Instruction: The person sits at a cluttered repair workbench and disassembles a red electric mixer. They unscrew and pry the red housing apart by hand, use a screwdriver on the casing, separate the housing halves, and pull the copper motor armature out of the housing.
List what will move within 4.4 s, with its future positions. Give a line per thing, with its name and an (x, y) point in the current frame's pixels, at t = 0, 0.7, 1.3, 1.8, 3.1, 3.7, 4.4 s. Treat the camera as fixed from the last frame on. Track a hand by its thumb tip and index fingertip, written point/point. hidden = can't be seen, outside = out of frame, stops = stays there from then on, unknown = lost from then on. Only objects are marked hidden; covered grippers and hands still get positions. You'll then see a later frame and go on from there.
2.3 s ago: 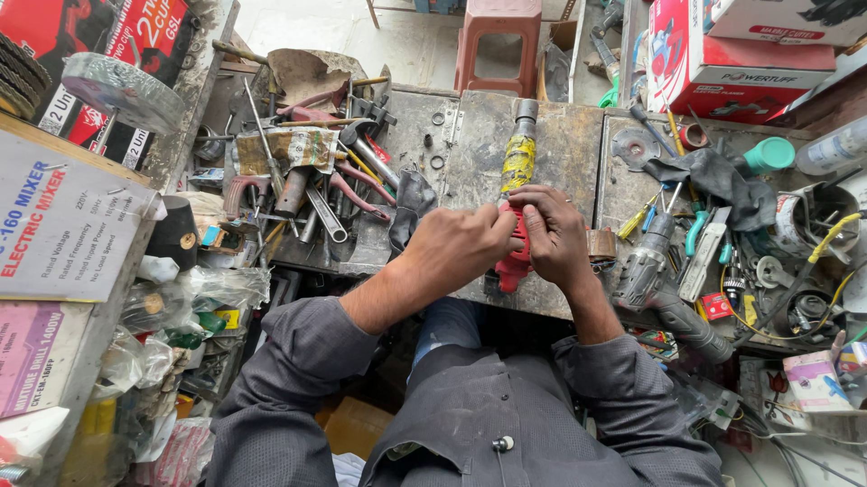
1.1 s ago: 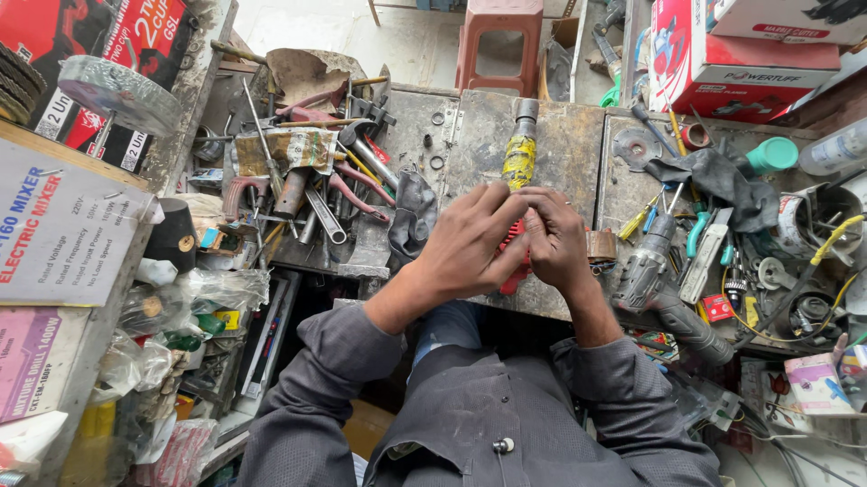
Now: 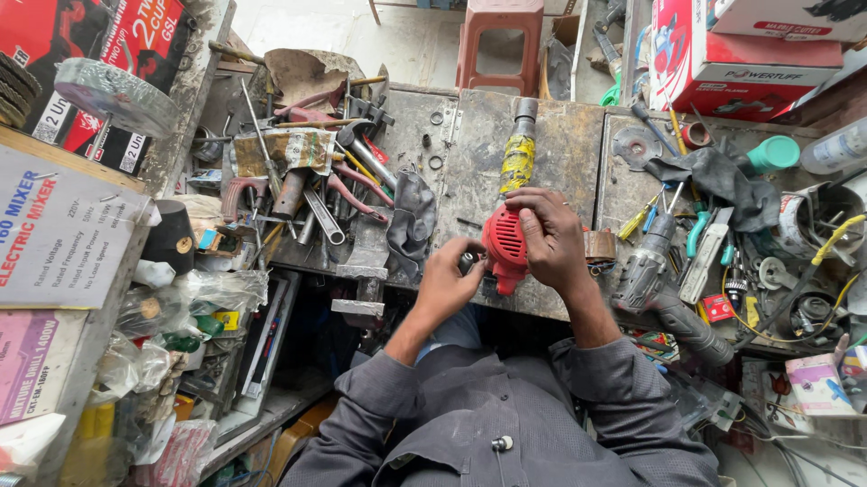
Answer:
black-handled screwdriver: (467, 262) (443, 240) (441, 190) (601, 174) (587, 193) (568, 202) (567, 198)
left hand: (482, 258)/(478, 247) (467, 229)/(464, 220) (468, 174)/(457, 180) (631, 191)/(613, 153) (554, 211)/(552, 206) (558, 225)/(547, 195) (576, 211)/(565, 193)
right hand: (525, 212)/(513, 204) (525, 212)/(513, 203) (525, 211)/(512, 201) (578, 202)/(593, 172) (558, 211)/(616, 144) (578, 202)/(577, 176) (575, 199)/(575, 169)

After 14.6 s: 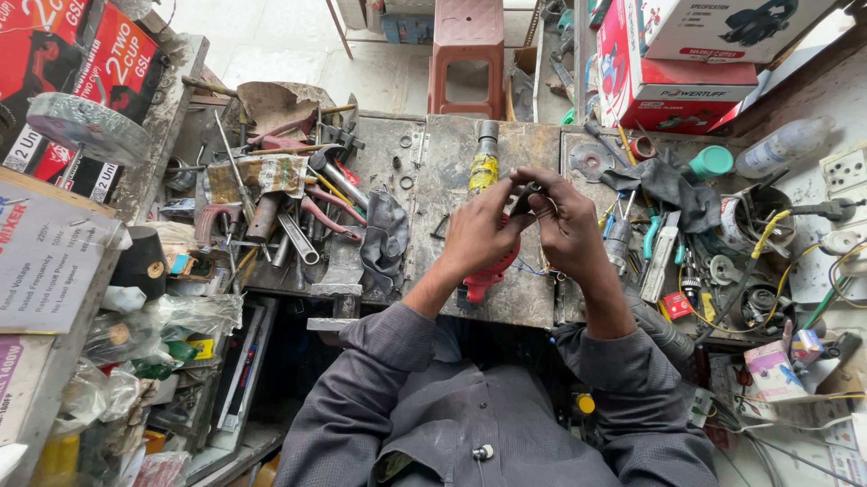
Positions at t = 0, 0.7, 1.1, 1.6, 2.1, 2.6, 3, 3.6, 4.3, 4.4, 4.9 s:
black-handled screwdriver: (523, 202) (525, 202) (530, 201) (530, 203) (489, 190) (444, 173) (431, 206) (412, 186) (435, 180) (433, 179) (443, 189)
long dark screw: hidden hidden hidden hidden (513, 210) (485, 185) hidden hidden hidden hidden hidden
left hand: (532, 214)/(516, 190) (537, 220)/(520, 193) (536, 222)/(518, 201) (540, 220)/(517, 207) (509, 195)/(493, 183) (461, 186)/(450, 172) (448, 205)/(439, 206) (426, 179)/(423, 189) (443, 189)/(443, 170) (440, 189)/(441, 170) (448, 203)/(447, 177)
right hand: (530, 197)/(515, 172) (534, 192)/(524, 169) (529, 198)/(516, 186) (491, 231)/(481, 229) (511, 201)/(506, 186) (499, 178)/(497, 165) (457, 200)/(460, 179) (467, 197)/(463, 190) (471, 197)/(464, 199) stops

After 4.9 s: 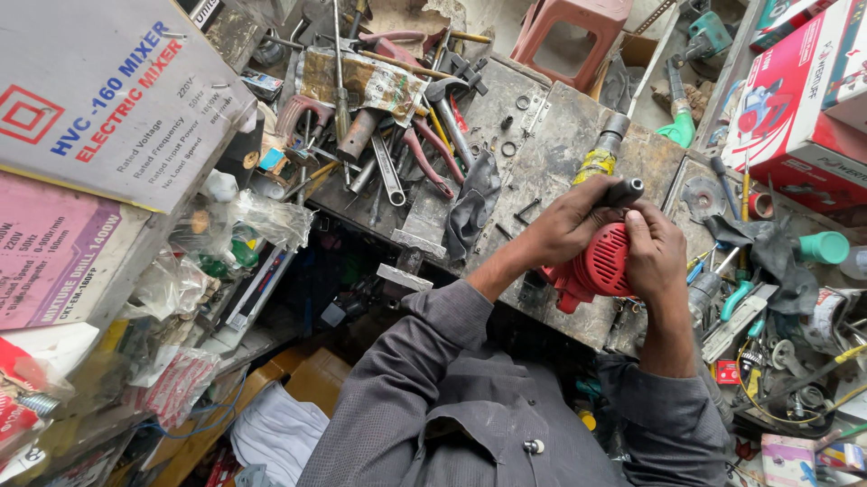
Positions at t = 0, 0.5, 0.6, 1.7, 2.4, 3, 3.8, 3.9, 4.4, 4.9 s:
black-handled screwdriver: (619, 195) (648, 191) hidden hidden hidden hidden hidden hidden hidden hidden
left hand: (618, 213)/(632, 184) (634, 217)/(686, 184) (635, 222)/(670, 201) (667, 229)/(663, 212) (656, 221)/(652, 201) (672, 220)/(642, 201) (651, 225)/(664, 209) (659, 217)/(647, 198) (654, 214)/(644, 199) (658, 218)/(637, 197)
right hand: (634, 212)/(620, 207) (646, 214)/(635, 201) (651, 215)/(637, 208) (661, 222)/(644, 209) (661, 223)/(649, 199) (656, 220)/(638, 208) (657, 218)/(642, 206) stops

